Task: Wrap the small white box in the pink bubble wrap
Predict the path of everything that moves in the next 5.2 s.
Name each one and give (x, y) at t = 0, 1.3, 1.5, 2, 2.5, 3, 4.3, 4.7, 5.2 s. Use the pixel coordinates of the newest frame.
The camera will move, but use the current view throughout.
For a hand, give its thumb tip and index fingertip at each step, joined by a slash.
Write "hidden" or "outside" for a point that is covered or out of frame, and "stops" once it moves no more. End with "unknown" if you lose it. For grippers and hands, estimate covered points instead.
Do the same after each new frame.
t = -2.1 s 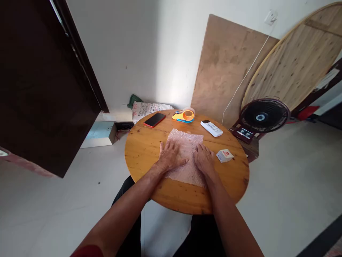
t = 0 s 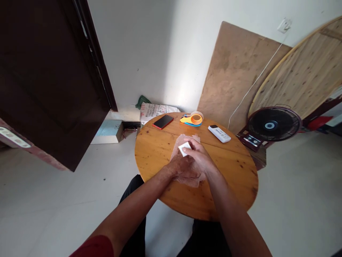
small white box with red logo: (185, 148) (193, 156) (194, 155) (193, 156) (193, 156) (194, 156) (195, 156) (194, 159) hidden
pink bubble wrap sheet: (189, 161) (191, 162) (191, 163) (191, 163) (191, 162) (193, 162) (196, 154) (195, 155) (192, 154)
left hand: (197, 173)/(198, 156) (184, 154)/(189, 152) (184, 154)/(189, 152) (185, 153)/(189, 152) (182, 153)/(188, 148) (184, 182)/(186, 180) (190, 151)/(191, 151) (189, 154)/(190, 154) (192, 154)/(190, 154)
right hand: (185, 149)/(185, 140) (197, 161)/(194, 149) (196, 161)/(194, 149) (196, 161)/(193, 150) (196, 162)/(194, 148) (200, 155)/(198, 147) (201, 153)/(199, 149) (200, 154)/(198, 151) (193, 158)/(192, 158)

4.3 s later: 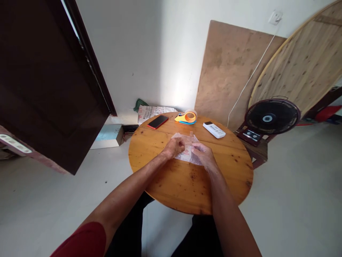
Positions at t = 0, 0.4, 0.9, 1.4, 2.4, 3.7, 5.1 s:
pink bubble wrap sheet: (187, 150) (187, 151) (183, 151) (180, 150) (184, 149) (195, 153) (187, 148)
left hand: (182, 148)/(184, 148) (181, 151)/(182, 150) (184, 150)/(183, 151) (173, 149)/(167, 147) unknown
right hand: (192, 149)/(192, 145) (191, 150)/(190, 147) (184, 154)/(184, 154) (183, 156)/(184, 154) (184, 155)/(182, 152) (201, 148)/(198, 146) (188, 150)/(189, 150)

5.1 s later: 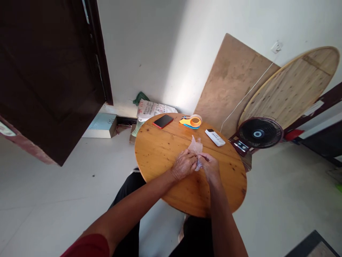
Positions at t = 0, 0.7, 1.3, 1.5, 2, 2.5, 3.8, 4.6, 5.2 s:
left hand: (197, 163)/(199, 162) (196, 161)/(193, 160) (193, 162)/(194, 161) (190, 160)/(192, 157) (193, 150)/(193, 152) (201, 146)/(196, 151) (190, 145)/(188, 149) (194, 152)/(194, 155) (200, 150)/(193, 153)
right hand: (199, 156)/(197, 155) (192, 165)/(192, 153) (195, 163)/(193, 163) stops

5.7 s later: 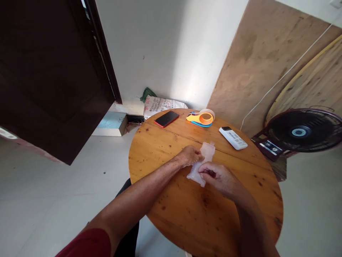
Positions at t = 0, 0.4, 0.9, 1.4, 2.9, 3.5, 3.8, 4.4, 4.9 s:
pink bubble wrap sheet: (201, 163) (201, 164) (206, 161) (205, 160) (204, 157) (204, 161) (204, 165) (201, 172) (198, 173)
left hand: (204, 159)/(199, 161) (204, 157)/(199, 155) (201, 170)/(201, 170) (201, 173)/(200, 178) (200, 174)/(198, 177) (200, 174)/(199, 175) (199, 173)/(200, 174) (199, 174)/(197, 174) (194, 175)/(195, 158)
right hand: (202, 174)/(200, 177) (203, 174)/(201, 177) (202, 173)/(203, 179) (213, 163)/(210, 167) (203, 156)/(206, 159) (203, 162)/(203, 160) (203, 165)/(201, 163) (206, 174)/(197, 169) (207, 179)/(199, 171)

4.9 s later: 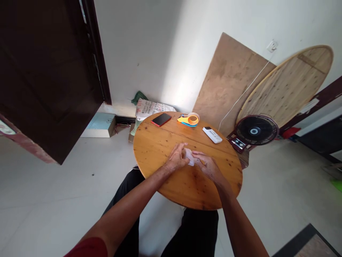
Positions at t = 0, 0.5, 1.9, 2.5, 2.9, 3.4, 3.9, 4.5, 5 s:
left hand: (187, 160)/(188, 147) (185, 159)/(190, 157) (192, 159)/(192, 153) stops
right hand: (196, 160)/(190, 156) (195, 166)/(192, 158) (192, 158)/(189, 153) (190, 162)/(189, 154) (190, 163)/(189, 154) (191, 162)/(190, 156) (191, 161)/(190, 157) (193, 160)/(191, 154) (196, 160)/(191, 157)

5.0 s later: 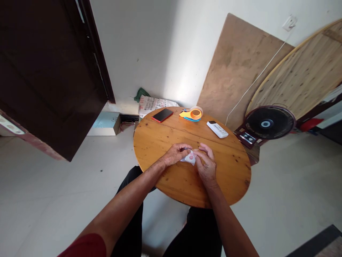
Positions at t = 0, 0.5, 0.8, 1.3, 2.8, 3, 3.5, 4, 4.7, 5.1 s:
left hand: (192, 152)/(193, 150) (191, 150)/(192, 150) (190, 149)/(192, 150) (188, 149)/(188, 142) (190, 150)/(189, 140) (192, 150)/(190, 140) (193, 148)/(190, 140) (193, 147)/(191, 145) (193, 147)/(191, 148) (192, 148)/(192, 149)
right hand: (197, 156)/(192, 153) (192, 158)/(190, 153) (191, 158)/(190, 151) (190, 157)/(190, 148) (192, 140)/(192, 140) (194, 140)/(193, 141) (193, 146)/(192, 148) (193, 149)/(189, 149) (195, 145)/(194, 143) (192, 147)/(190, 142)

